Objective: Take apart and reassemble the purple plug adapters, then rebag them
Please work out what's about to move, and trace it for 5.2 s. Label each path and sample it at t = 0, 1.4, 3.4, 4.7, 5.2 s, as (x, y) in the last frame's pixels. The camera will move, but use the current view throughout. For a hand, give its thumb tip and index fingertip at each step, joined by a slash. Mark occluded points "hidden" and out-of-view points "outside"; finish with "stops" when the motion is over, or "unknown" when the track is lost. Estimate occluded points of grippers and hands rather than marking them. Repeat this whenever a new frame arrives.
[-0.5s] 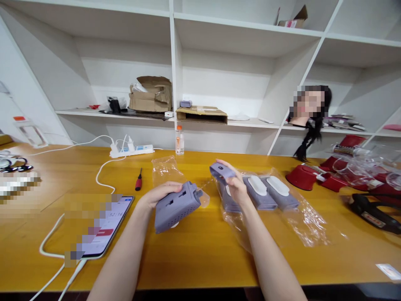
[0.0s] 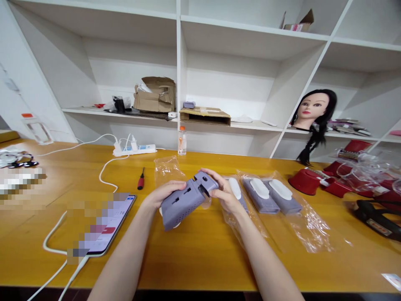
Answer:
purple adapter body: (182, 205) (182, 207) (182, 201) (176, 179) (171, 177)
purple end cap: (207, 181) (205, 183) (210, 183) (198, 194) (194, 192)
left hand: (188, 185)/(192, 189) (193, 191)/(196, 174) (183, 177)/(190, 178) (174, 180)/(182, 165) (167, 177)/(170, 162)
right hand: (211, 194)/(203, 170) (199, 198)/(199, 170) (203, 196)/(203, 176) (183, 205)/(202, 178) (191, 198)/(192, 184)

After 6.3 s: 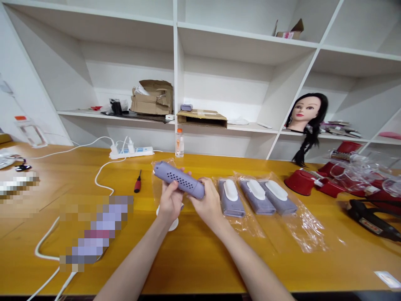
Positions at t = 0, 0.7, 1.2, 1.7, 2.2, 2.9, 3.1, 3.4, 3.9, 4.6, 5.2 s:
purple adapter body: (175, 178) (164, 183) (163, 183) (160, 179) (142, 167) (155, 169) (145, 168) (151, 168) (184, 184) (191, 192) (193, 195)
purple end cap: (198, 190) (189, 198) (183, 197) (182, 194) (161, 179) (165, 186) (159, 183) (164, 183) (185, 208) (189, 217) (195, 220)
white oval cover: (169, 220) (169, 220) (169, 220) (169, 220) (169, 220) (169, 220) (169, 220) (160, 216) (189, 184) (193, 189) (197, 191)
left hand: (175, 178)/(173, 166) (159, 188)/(170, 171) (151, 183)/(166, 168) (153, 183)/(166, 169) (143, 168)/(150, 159) (149, 169)/(157, 162) (139, 168)/(146, 161) (144, 168)/(156, 158) (179, 176)/(187, 173) (188, 181)/(193, 176) (190, 184)/(195, 177)
right hand: (192, 194)/(197, 181) (175, 215)/(192, 184) (172, 213)/(188, 187) (171, 211)/(182, 185) (185, 197)/(182, 193) (179, 205)/(179, 197) (171, 211)/(173, 207) (168, 223)/(169, 205) (194, 189)/(202, 169) (199, 184)/(201, 178) (202, 183)/(207, 177)

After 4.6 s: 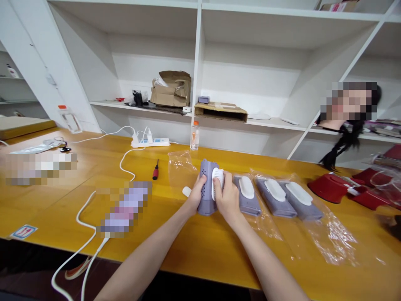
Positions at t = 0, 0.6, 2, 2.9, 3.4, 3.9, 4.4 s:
purple adapter body: (207, 186) (210, 189) (204, 207) (202, 210) (202, 211) (202, 210) (199, 208)
purple end cap: (206, 210) (211, 213) (186, 222) (185, 224) stops
white oval cover: (217, 183) (222, 185) (233, 212) (235, 210) (243, 212) (244, 211) (226, 206)
small white end insert: (187, 191) (187, 191) (241, 181) (228, 190) (227, 189) (226, 188) (220, 185)
left hand: (206, 175)/(210, 170) (207, 178)/(212, 171) (203, 195)/(214, 191) (200, 193)/(212, 193) (201, 194)/(212, 192) (202, 193)/(212, 191) (197, 187)/(206, 200)
right hand: (216, 179)/(219, 172) (220, 178)/(225, 172) (238, 188)/(230, 166) (229, 197)/(214, 178) (220, 191)/(211, 179) (222, 188)/(209, 179) (220, 178)/(222, 196)

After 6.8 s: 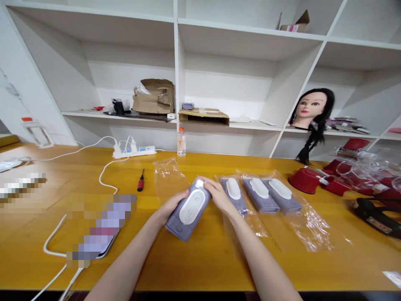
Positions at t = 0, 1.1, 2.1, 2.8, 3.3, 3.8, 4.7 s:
purple adapter body: (190, 208) (173, 181) (173, 177) (172, 180) (180, 187) (184, 201) (181, 198)
purple end cap: (179, 229) (175, 201) (178, 194) (169, 198) (173, 207) (171, 218) (169, 214)
white oval cover: (192, 207) (171, 178) (170, 171) (176, 175) (184, 185) (192, 200) (186, 195)
small white end insert: (200, 184) (171, 161) (166, 159) (177, 157) (190, 165) (203, 181) (197, 177)
clear plastic cap: (201, 184) (171, 159) (166, 158) (177, 157) (190, 164) (203, 180) (197, 176)
clear plastic bag: (169, 176) (184, 181) (202, 176) (203, 177) (205, 177) (207, 170) (219, 167)
left hand: (190, 191)/(196, 196) (166, 176)/(174, 173) (161, 179)/(171, 171) (164, 177)/(176, 172) (173, 183)/(187, 180) (181, 194)/(189, 188) (177, 190)/(187, 185)
right hand: (204, 182)/(198, 176) (186, 205)/(181, 195) (194, 202)/(197, 195) (196, 202)/(196, 204) (200, 200)/(198, 202) (208, 186)/(208, 192) (208, 187)/(203, 185)

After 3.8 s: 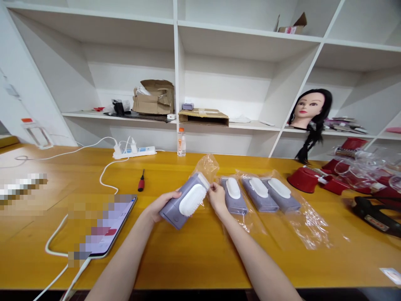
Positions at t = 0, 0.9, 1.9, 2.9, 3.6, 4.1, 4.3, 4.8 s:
purple adapter body: (185, 201) (181, 198) (187, 197) (195, 194) (197, 192) (192, 187) (188, 182) (189, 181)
purple end cap: (172, 217) (170, 213) (178, 212) (190, 213) (194, 207) (193, 199) (189, 192) (188, 191)
white oval cover: (192, 200) (187, 194) (193, 192) (198, 190) (199, 184) (192, 180) (189, 177) (189, 175)
small white end insert: (204, 181) (197, 177) (199, 176) (202, 171) hidden hidden hidden hidden
clear plastic cap: (204, 180) (197, 176) (199, 175) (202, 170) hidden hidden hidden hidden
clear plastic bag: (207, 170) (219, 167) (212, 165) (211, 164) (205, 172) (192, 187) (190, 188) (189, 190)
left hand: (181, 194)/(190, 188) (178, 190)/(187, 185) (184, 189)/(192, 189) (189, 188)/(196, 189) (188, 189)/(187, 183) (192, 200)/(189, 180) (186, 195)/(185, 185) (182, 196)/(182, 189)
right hand: (208, 186)/(208, 192) (208, 186)/(203, 184) (207, 183)/(203, 184) (209, 179)/(212, 176) (203, 182)/(200, 182) (195, 192)/(192, 194) (189, 198)/(189, 202) (191, 196)/(195, 204)

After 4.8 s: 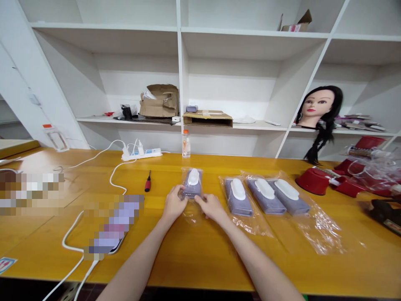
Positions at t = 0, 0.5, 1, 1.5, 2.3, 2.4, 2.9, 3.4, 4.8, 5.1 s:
purple adapter body: (193, 182) (196, 181) (193, 182) (190, 186) (195, 192) (195, 192) (195, 193) (195, 192) (171, 173) (176, 173)
purple end cap: (192, 192) (196, 192) (194, 193) (191, 199) (196, 206) (196, 206) (196, 206) (196, 206) (182, 185) (187, 186)
white oval cover: (193, 176) (196, 175) (193, 176) (190, 179) (195, 184) (196, 184) (196, 185) (195, 185) (169, 167) (176, 168)
clear plastic bag: (194, 191) (195, 191) (193, 193) (193, 199) (196, 206) (197, 207) (197, 206) (196, 206) (183, 184) (186, 185)
left hand: (186, 197)/(187, 190) (180, 184)/(182, 184) (187, 188)/(187, 186) (189, 189)/(189, 185) (194, 192)/(192, 185) (194, 192)/(193, 185) (194, 192)/(193, 186) (193, 191)/(193, 185) (173, 178)/(168, 170) (178, 180)/(171, 169)
right hand: (195, 197)/(200, 205) (202, 194)/(205, 185) (205, 195)/(199, 184) (202, 192)/(200, 184) (204, 192)/(199, 184) (204, 193)/(199, 185) (204, 192)/(200, 185) (203, 192)/(199, 186) (203, 201)/(200, 203) (202, 196)/(200, 194)

